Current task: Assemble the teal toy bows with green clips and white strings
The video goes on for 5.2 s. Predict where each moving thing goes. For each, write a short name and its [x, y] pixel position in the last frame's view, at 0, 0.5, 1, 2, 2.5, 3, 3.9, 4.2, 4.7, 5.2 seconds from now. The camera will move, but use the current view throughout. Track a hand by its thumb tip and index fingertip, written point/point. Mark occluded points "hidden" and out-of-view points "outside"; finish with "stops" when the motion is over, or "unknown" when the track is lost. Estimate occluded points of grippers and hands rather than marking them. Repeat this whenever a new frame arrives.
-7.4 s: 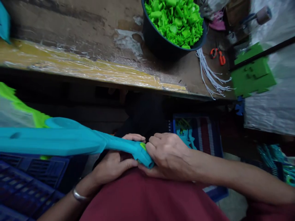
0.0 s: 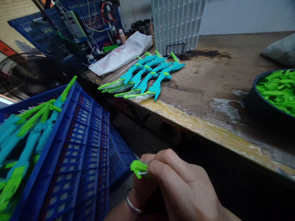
teal toy bow with green limbs: [144, 175] [143, 160] [166, 187] [178, 208] [178, 208] [178, 206] [180, 209] stops
white string: [143, 173] [140, 163] [152, 160] [172, 154] [173, 157] [194, 169] [240, 195] [239, 194] [243, 196] [242, 195]
right hand: [147, 179]/[144, 175] [148, 170]/[141, 167] [165, 156]/[159, 156] [172, 155]/[177, 158] [173, 156]/[179, 163] [182, 156]/[177, 161] [181, 152]/[180, 159] [182, 159]/[177, 162] [183, 160]/[178, 159] [181, 158]/[178, 156]

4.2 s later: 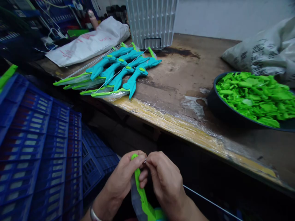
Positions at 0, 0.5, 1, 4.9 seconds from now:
teal toy bow with green limbs: [150, 211] [153, 211] [153, 209] [90, 45]
right hand: [150, 164]/[144, 169] [151, 164]/[146, 165] [149, 162]/[146, 161] [227, 93]/[231, 94]

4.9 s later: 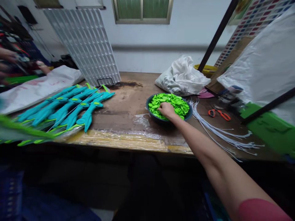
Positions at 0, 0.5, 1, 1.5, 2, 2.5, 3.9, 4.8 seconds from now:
teal toy bow with green limbs: hidden [114, 140] [112, 148] [118, 151] [118, 154] [118, 160] [130, 157] [117, 139]
green plastic clip: hidden [164, 106] [140, 118] [112, 154] [112, 156] [114, 163] [126, 159] hidden
right hand: [157, 108]/[160, 108] [162, 106]/[162, 105] [140, 120]/[142, 118] [115, 157]/[113, 157] [120, 160]/[109, 160] [121, 169]/[106, 171] [140, 164]/[138, 149] [171, 108]/[169, 105]

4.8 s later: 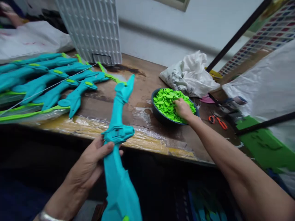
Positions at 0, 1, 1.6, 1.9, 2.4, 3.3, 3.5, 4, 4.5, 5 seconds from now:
teal toy bow with green limbs: [114, 135] [122, 161] [119, 167] [117, 171] [113, 179] [107, 178] [109, 179] [108, 180] [108, 183] [104, 190]
green plastic clip: hidden [129, 163] [128, 167] [127, 173] [121, 181] [114, 181] [116, 180] [116, 180] [118, 183] [115, 191]
left hand: [117, 142]/[115, 135] [127, 164]/[125, 150] [126, 172]/[122, 155] [124, 172]/[119, 157] [118, 182]/[112, 166] [115, 184]/[113, 164] [114, 185]/[113, 164] [114, 186]/[113, 164] [117, 187]/[112, 168] [113, 191]/[103, 174]
right hand: [176, 107]/[173, 103] [131, 170]/[127, 168] [137, 177]/[123, 174] [130, 177]/[128, 166] [113, 197]/[135, 179] [119, 185]/[114, 179] [120, 185]/[117, 179] [122, 187]/[115, 180] [122, 189]/[115, 184] [104, 209]/[113, 172]

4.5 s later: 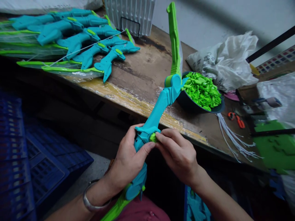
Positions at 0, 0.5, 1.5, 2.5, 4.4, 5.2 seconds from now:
teal toy bow with green limbs: [146, 136] [144, 139] [138, 135] [139, 138] [128, 145] [140, 146]
green plastic clip: hidden hidden hidden hidden [124, 149] [137, 147]
green plastic clip: [153, 138] [152, 142] [144, 139] [145, 142] hidden hidden
white string: hidden hidden hidden hidden [222, 128] [165, 132]
left hand: [153, 140]/[146, 127] [150, 142]/[139, 130] [141, 136]/[135, 128] [145, 140]/[135, 131] [152, 146]/[150, 151] [161, 152]/[161, 150]
right hand: [157, 142]/[154, 137] [150, 148]/[150, 129] [148, 144]/[150, 142] [145, 147]/[145, 136] [217, 134]/[222, 132] [168, 178]/[162, 179]

